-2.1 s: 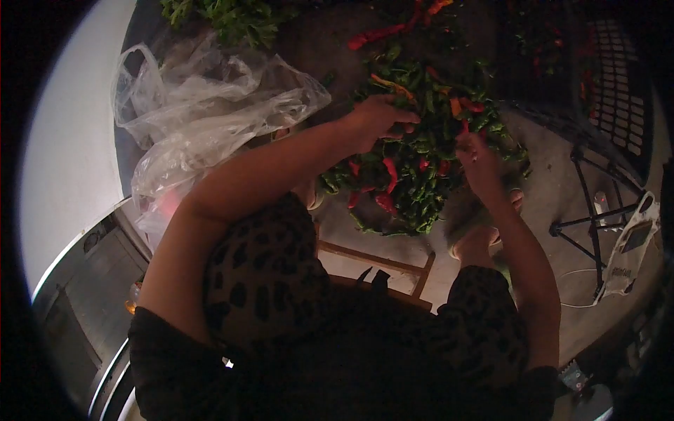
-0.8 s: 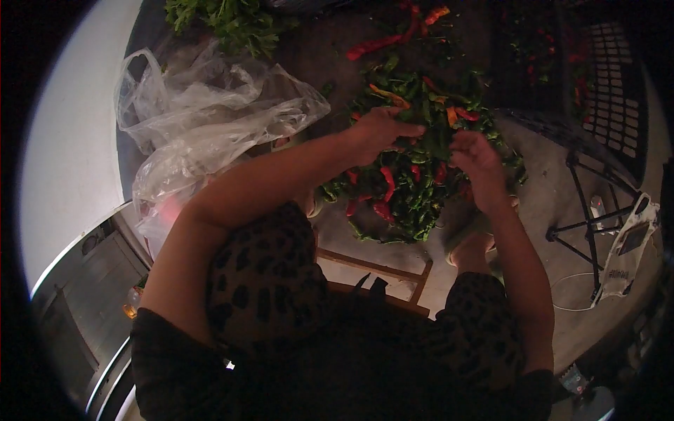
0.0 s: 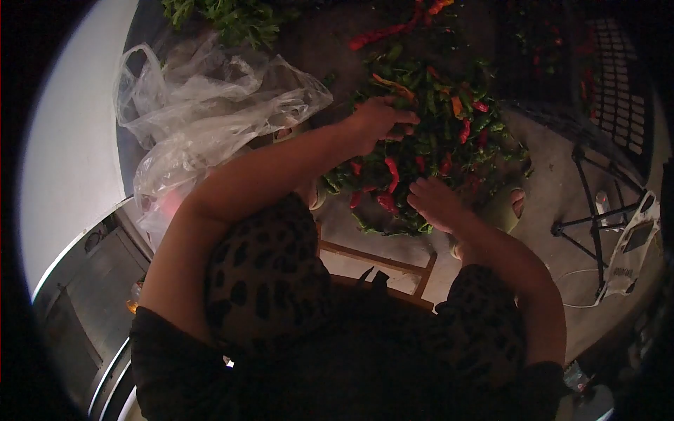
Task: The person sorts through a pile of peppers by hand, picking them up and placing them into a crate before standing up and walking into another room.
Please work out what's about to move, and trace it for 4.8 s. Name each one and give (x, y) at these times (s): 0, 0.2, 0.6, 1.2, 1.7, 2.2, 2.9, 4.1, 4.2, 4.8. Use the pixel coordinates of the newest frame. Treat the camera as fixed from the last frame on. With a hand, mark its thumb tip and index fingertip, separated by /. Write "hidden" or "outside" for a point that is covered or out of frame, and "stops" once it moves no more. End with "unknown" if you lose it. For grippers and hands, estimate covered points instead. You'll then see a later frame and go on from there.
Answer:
handful of green peppers: (401, 118) (400, 115) (413, 129) (418, 138) (423, 134) (418, 126) (403, 119) (397, 108) stops
green pepper: hidden hidden (449, 146) (440, 145) (440, 144) (429, 145) hidden hidden hidden hidden
left hand: (416, 118)/(417, 111) (414, 115)/(414, 108) (427, 131)/(428, 131) (433, 141)/(437, 140) (433, 148)/(435, 146) (429, 135)/(429, 137) (406, 133)/(399, 121) (411, 115)/(411, 114) (412, 116)/(413, 116) (413, 124)/(413, 120)
right hand: (421, 206)/(415, 200) (431, 176)/(428, 170) (469, 139)/(462, 132) (457, 145)/(456, 134) (455, 146)/(454, 136) (458, 141)/(458, 135) (485, 130)/(485, 130) (491, 146)/(488, 128) (490, 145)/(484, 124) (502, 142)/(505, 130)

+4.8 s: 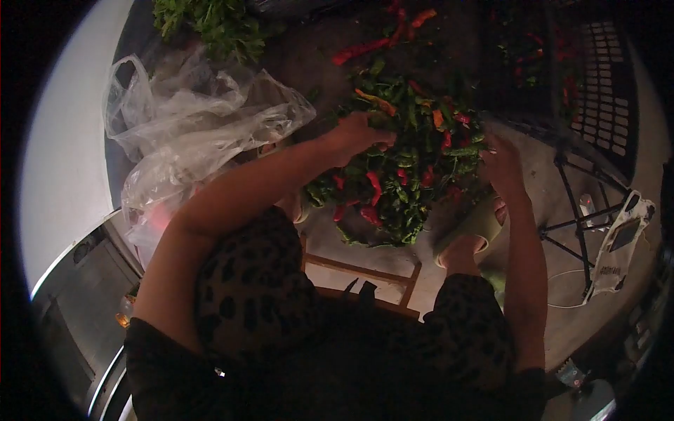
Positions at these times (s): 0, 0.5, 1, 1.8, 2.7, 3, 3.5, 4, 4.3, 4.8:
handful of green peppers: (380, 125) (378, 116) (377, 117) (378, 118) (379, 117) (379, 119) (387, 129) (410, 158) (402, 147) (407, 152)
green pepper: hidden hidden hidden hidden hidden hidden (444, 191) (432, 169) (427, 159) (426, 163)
left hand: (394, 139)/(394, 134) (392, 128)/(393, 118) (390, 129)/(392, 125) (394, 129)/(394, 125) (394, 131)/(394, 128) (394, 132)/(395, 129) (398, 145)/(398, 133) (418, 173)/(414, 163) (416, 166)/(416, 159) (419, 171)/(421, 166)
right hand: (483, 153)/(486, 140) (463, 162)/(465, 145) (426, 194)/(412, 181) (431, 235)/(420, 229) (426, 233)/(423, 228) (424, 230)/(419, 223) (452, 178)/(450, 177) (446, 154)/(442, 151) (447, 154)/(441, 148) (441, 162)/(439, 159)

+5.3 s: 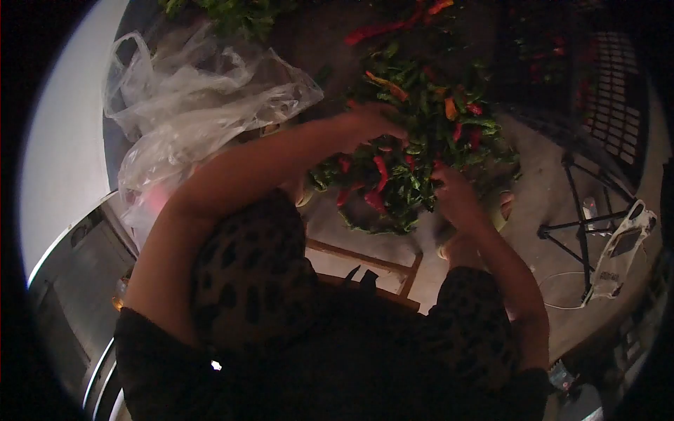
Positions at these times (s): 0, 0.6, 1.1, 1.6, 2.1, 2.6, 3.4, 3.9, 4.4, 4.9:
handful of green peppers: (396, 122) (395, 124) (368, 82) (326, 97) (335, 94) (336, 100) (340, 104) (347, 104) (343, 101) (351, 105)
curved red pepper: (382, 173) (382, 173) (382, 173) (378, 165) (343, 125) (325, 136) (327, 137) (326, 138) (333, 138) (340, 144)
left hand: (403, 143)/(410, 136) (409, 137)/(410, 126) (382, 98)/(387, 87) (338, 111)/(341, 105) (342, 110)/(347, 100) (344, 122)/(349, 103) (348, 124)/(348, 116) (356, 121)/(361, 107) (348, 120)/(352, 108) (352, 126)/(358, 114)
right hand: (442, 182)/(444, 173) (463, 162)/(463, 159) (449, 184)/(448, 164) (382, 171)/(392, 165) (361, 121)/(351, 117) (353, 107)/(357, 98) (358, 112)/(360, 108) (366, 104)/(369, 105) (413, 157)/(416, 150) (419, 179)/(424, 177)

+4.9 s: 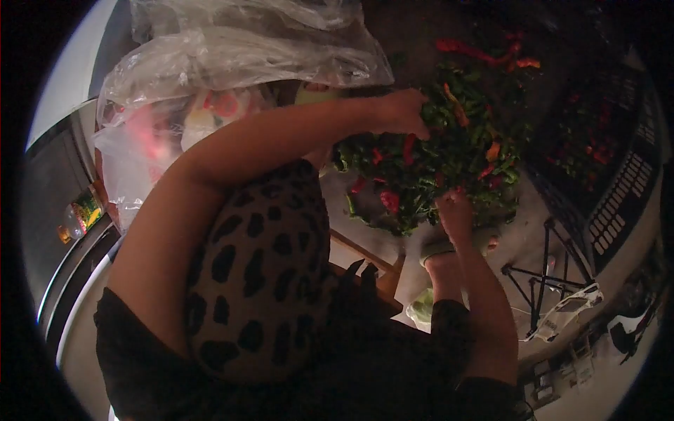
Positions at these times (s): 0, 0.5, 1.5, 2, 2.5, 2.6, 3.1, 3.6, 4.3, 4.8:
handful of green peppers: (431, 114) (431, 112) (431, 110) (430, 109) (434, 114) (438, 117) (444, 123) (555, 159) hidden hidden
curved red pepper: (409, 147) (411, 147) (409, 145) (409, 145) (421, 150) (426, 155) (425, 160) hidden hidden hidden
green pepper: hidden hidden hidden hidden (464, 153) (456, 153) (454, 142) hidden hidden hidden
left hand: (425, 135)/(431, 124) (426, 134)/(430, 125) (427, 131)/(431, 122) (425, 132)/(429, 121) (438, 144)/(442, 133) (443, 149)/(447, 139) (447, 151)/(447, 136) (559, 179)/(567, 170) (535, 144)/(526, 144) (464, 146)/(462, 141)
right hand: (441, 197)/(444, 196) (474, 172)/(473, 169) (432, 182)/(435, 178) (439, 177)/(442, 171) (483, 148)/(481, 149) (476, 145)/(475, 146) (461, 144)/(466, 142) (484, 224)/(485, 215) (444, 175)/(447, 170) (478, 170)/(480, 166)

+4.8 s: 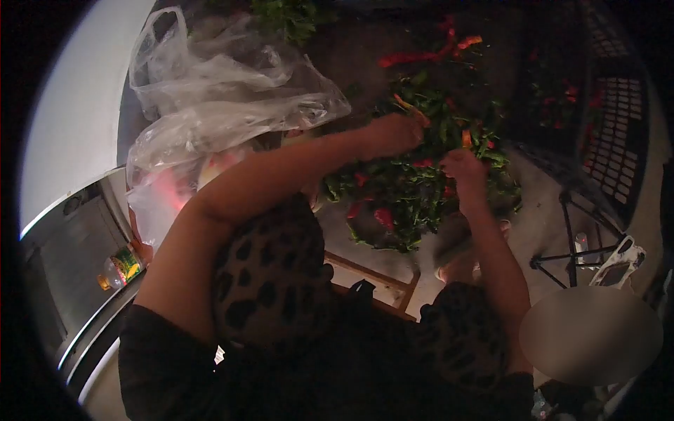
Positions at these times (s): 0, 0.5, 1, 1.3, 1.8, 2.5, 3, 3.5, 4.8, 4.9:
small bunch of dark green peppers: hidden (431, 162) (426, 167) (395, 144) (360, 118) (346, 106) (354, 109) (386, 115) (380, 137) (378, 138)
left hand: (419, 142)/(420, 139) (431, 167)/(427, 168) (424, 168)/(418, 177) (403, 134)/(403, 138) (364, 116)/(362, 112) (346, 111)/(348, 106) (360, 114)/(361, 115) (381, 117)/(384, 117) (382, 129)/(383, 129) (381, 130)/(384, 131)
right hand: (444, 160)/(446, 156) (440, 159)/(446, 157) (434, 163)/(438, 156) (451, 155)/(450, 144) (434, 208)/(423, 198) (337, 201)/(327, 190) (386, 141)/(385, 127) (408, 119)/(410, 115) (391, 131)/(398, 124) (390, 133)/(397, 125)

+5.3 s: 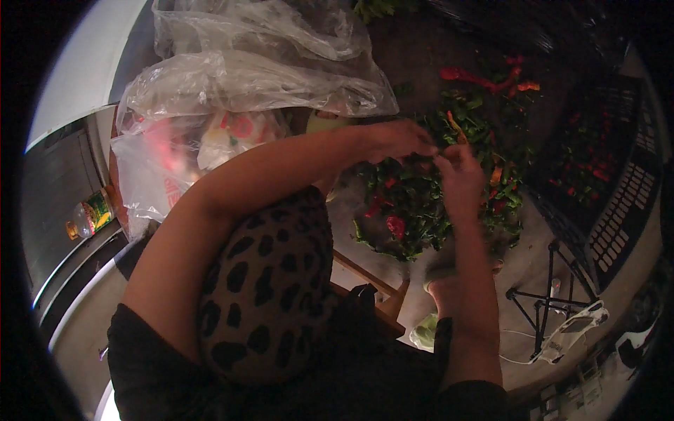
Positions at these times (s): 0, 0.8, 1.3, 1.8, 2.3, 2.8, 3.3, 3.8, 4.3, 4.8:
small bunch of dark green peppers: (425, 157) (427, 153) (430, 141) (409, 125) (381, 116) (384, 108) (388, 114) (393, 111) (401, 140) (406, 143)
green pepper: hidden hidden hidden hidden hidden hidden hidden (397, 166) (441, 141) (435, 138)
left hand: (437, 151)/(433, 155) (436, 150)/(432, 151) (436, 145)/(435, 138) (415, 133)/(414, 120) (383, 126)/(384, 117) (391, 111)/(389, 108) (398, 112)/(396, 105) (399, 126)/(397, 114) (416, 145)/(405, 139) (422, 138)/(423, 145)
right hand: (438, 159)/(446, 156) (444, 152)/(445, 145) (445, 150)/(450, 143) (488, 149)/(492, 139) (411, 98)/(405, 83) (455, 137)/(461, 121) (392, 184)/(395, 171) (395, 171)/(397, 158) (435, 147)/(444, 132) (443, 142)/(444, 128)

